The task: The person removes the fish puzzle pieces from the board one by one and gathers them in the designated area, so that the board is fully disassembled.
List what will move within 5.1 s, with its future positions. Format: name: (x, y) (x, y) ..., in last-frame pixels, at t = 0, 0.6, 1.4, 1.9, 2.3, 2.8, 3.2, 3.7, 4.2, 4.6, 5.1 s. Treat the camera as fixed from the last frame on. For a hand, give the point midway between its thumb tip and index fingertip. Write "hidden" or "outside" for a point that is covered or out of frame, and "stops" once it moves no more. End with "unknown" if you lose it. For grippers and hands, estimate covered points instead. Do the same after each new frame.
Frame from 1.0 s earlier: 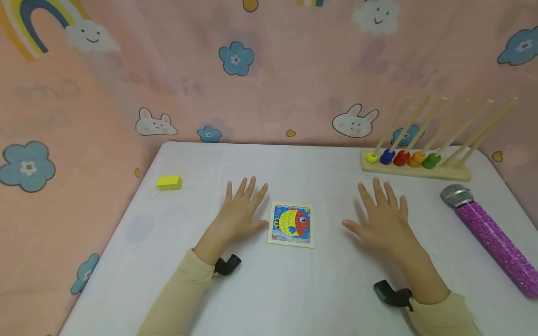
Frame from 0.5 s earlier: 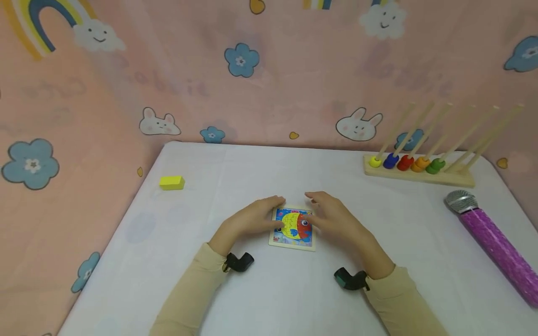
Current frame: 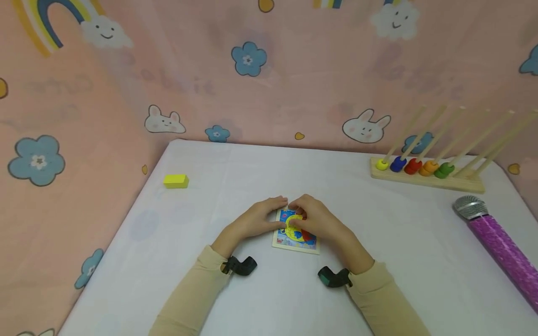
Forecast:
blue corner puzzle piece with yellow patch: (286, 216) (287, 215) (287, 215) (288, 214) (293, 210) (334, 205) (347, 203) stops
right hand: (296, 215) (295, 217) (295, 214) (294, 212) (301, 208) (342, 202) (356, 202) (358, 201) (355, 200) (343, 202) (319, 210)

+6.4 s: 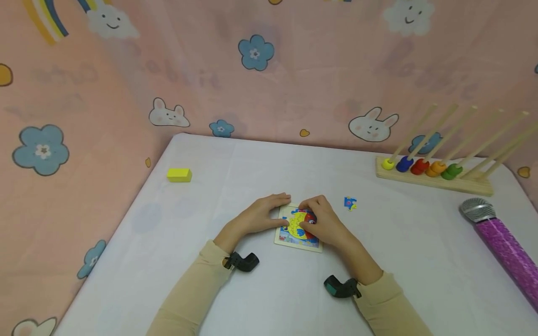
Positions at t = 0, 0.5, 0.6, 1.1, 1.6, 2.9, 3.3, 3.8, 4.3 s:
yellow and red edge puzzle piece: (300, 215) (301, 215) (301, 215) (300, 214) (306, 211) (374, 206) stops
right hand: (307, 216) (308, 215) (308, 214) (309, 213) (315, 209) (384, 205) (383, 205) (383, 204) (377, 198)

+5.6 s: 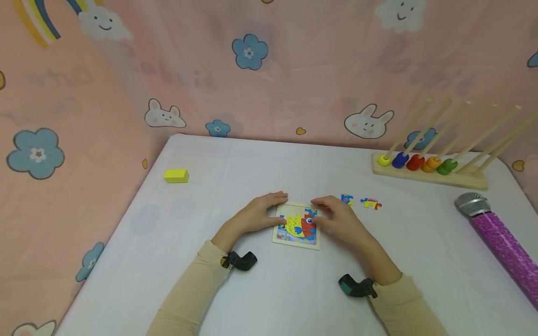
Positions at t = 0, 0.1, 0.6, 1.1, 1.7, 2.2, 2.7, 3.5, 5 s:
blue and red corner puzzle piece with fish eye: (310, 214) (310, 214) (311, 214) (311, 215) (311, 215) (312, 214) (312, 213) (326, 207) (392, 207)
right hand: (318, 210) (317, 210) (315, 216) (315, 216) (316, 216) (318, 214) (318, 212) (332, 205) (401, 204)

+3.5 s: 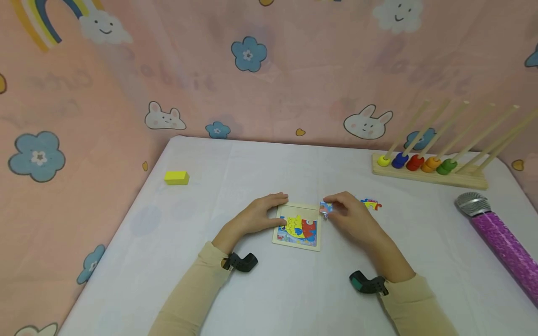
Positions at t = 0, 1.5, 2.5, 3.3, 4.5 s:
blue and red corner puzzle piece with fish eye: (326, 208) (392, 208) hidden (392, 208) (392, 208)
right hand: (332, 206) (401, 204) (378, 202) (327, 216) (294, 224)

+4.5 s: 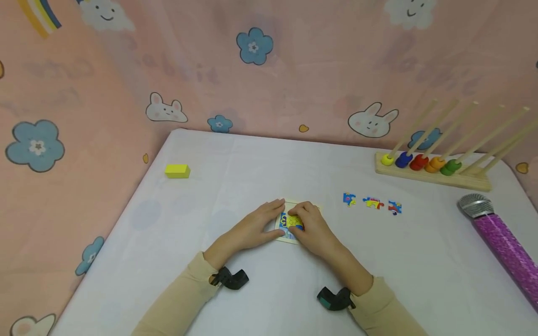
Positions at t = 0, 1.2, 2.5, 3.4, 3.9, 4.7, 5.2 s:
yellow puzzle piece with fish tail: (287, 220) (287, 220) (287, 219) (317, 212) (350, 216) stops
right hand: (296, 221) (296, 222) (297, 220) (326, 214) (359, 215) (359, 218) (355, 216)

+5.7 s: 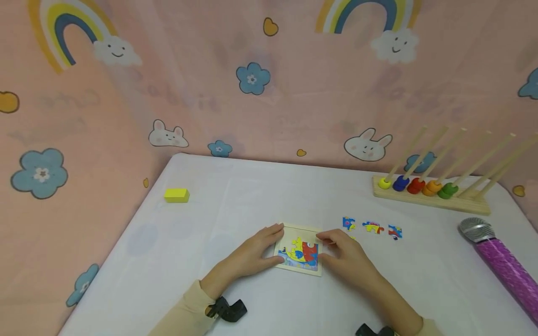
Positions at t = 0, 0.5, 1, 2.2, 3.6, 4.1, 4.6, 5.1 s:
yellow puzzle piece with blue fin: (298, 250) (298, 250) (298, 248) (298, 245) (364, 243) (373, 244) stops
right hand: (324, 245) (304, 244) (305, 244) (306, 242) (373, 240) (382, 241) stops

